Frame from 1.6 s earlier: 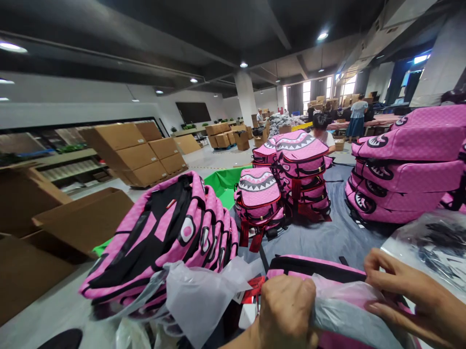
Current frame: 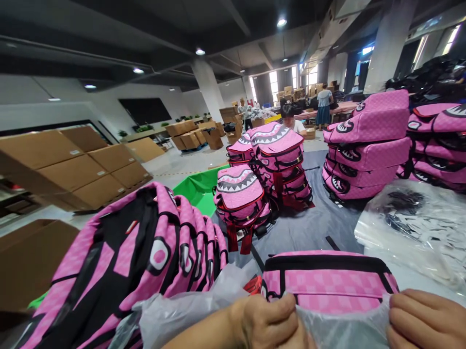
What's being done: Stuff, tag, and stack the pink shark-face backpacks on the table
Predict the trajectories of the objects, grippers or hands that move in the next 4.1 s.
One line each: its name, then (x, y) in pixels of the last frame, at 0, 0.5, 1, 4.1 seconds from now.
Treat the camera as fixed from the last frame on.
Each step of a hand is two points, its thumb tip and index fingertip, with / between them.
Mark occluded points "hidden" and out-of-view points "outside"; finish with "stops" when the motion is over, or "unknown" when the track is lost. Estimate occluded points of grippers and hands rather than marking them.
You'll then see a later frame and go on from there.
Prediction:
pink shark-face backpack: (329, 296) (338, 294) (349, 293) hidden
white tissue wrapping sheet: (342, 328) (356, 318) (370, 307) hidden
left hand: (301, 322)/(294, 330) (321, 279)/(313, 263) (344, 341)/(325, 310) unknown

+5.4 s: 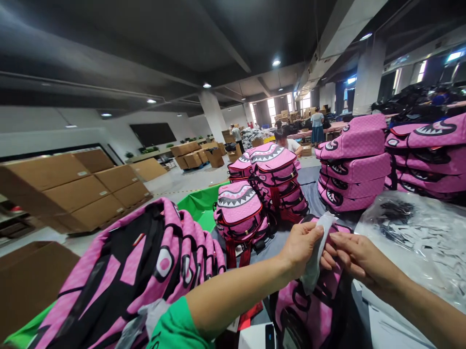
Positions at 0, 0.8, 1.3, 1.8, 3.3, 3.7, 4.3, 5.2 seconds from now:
pink shark-face backpack: (315, 296) (314, 277) (307, 267) (312, 249) (312, 249) (307, 251) stops
white tissue wrapping sheet: (317, 247) (312, 224) (294, 222) (301, 215) stops
white tissue wrapping sheet: hidden hidden hidden (399, 333) hidden (346, 316) (305, 265) (309, 267)
left hand: (335, 225)/(329, 235) (316, 234)/(314, 219) (304, 238)/(291, 201) (315, 237)/(292, 206) (327, 299)/(311, 281) (296, 244)/(293, 262) (305, 283)/(309, 269) (291, 239)/(288, 247)
right hand: (327, 231)/(334, 249) (335, 283)/(328, 255) (324, 272)/(306, 265) (382, 305)/(387, 314) unknown

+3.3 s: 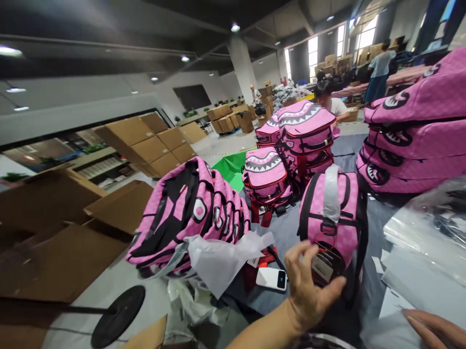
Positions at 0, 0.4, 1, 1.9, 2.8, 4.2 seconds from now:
white tissue wrapping sheet: hidden (361, 302) (323, 242) (328, 246) (323, 239) (322, 233)
left hand: (342, 279)/(327, 258) (317, 221)/(310, 237) (320, 259)/(328, 247) (312, 213)/(307, 221) (312, 222)/(312, 231) (317, 208)/(318, 222)

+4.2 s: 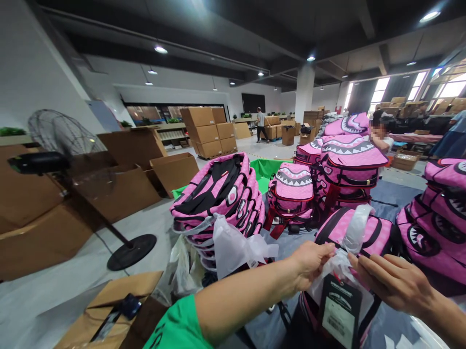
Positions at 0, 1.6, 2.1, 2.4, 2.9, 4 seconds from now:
pink shark-face backpack: (351, 276) (371, 280) (364, 281) (352, 277) (339, 270) (332, 274)
white tissue wrapping sheet: (339, 271) (341, 277) (339, 277) (344, 278) (337, 270) (326, 281)
left hand: (341, 243)/(338, 258) (360, 290)/(342, 278) (364, 289)/(345, 280) (368, 285)/(351, 282) (360, 280)/(351, 279) (350, 265)/(333, 277)

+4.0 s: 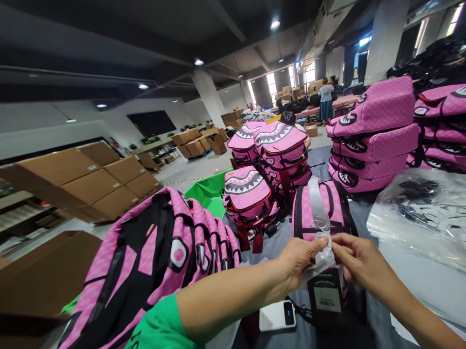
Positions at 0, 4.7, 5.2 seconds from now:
pink shark-face backpack: (325, 252) (315, 224) (318, 223)
right hand: (324, 244)/(326, 251) (289, 226)/(294, 231) (291, 209)/(288, 211)

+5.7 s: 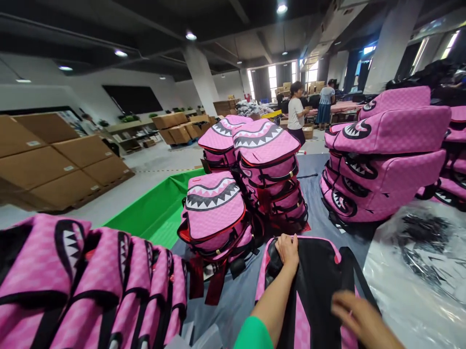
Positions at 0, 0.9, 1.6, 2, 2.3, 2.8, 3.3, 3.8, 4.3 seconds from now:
pink shark-face backpack: (313, 301) (302, 301) (300, 308) (305, 290) (296, 282) (307, 290) (308, 294) (310, 298) (306, 290)
left hand: (295, 235)/(296, 239) (330, 266)/(333, 263) (340, 265)/(346, 263) unknown
right hand: (336, 277)/(336, 275) (325, 280)/(329, 276) (340, 257)/(346, 248) (299, 247)/(301, 236) (304, 251)/(303, 236) (313, 262)/(310, 248) (305, 261)/(307, 254) (318, 256)/(310, 249) (321, 253)/(313, 250)

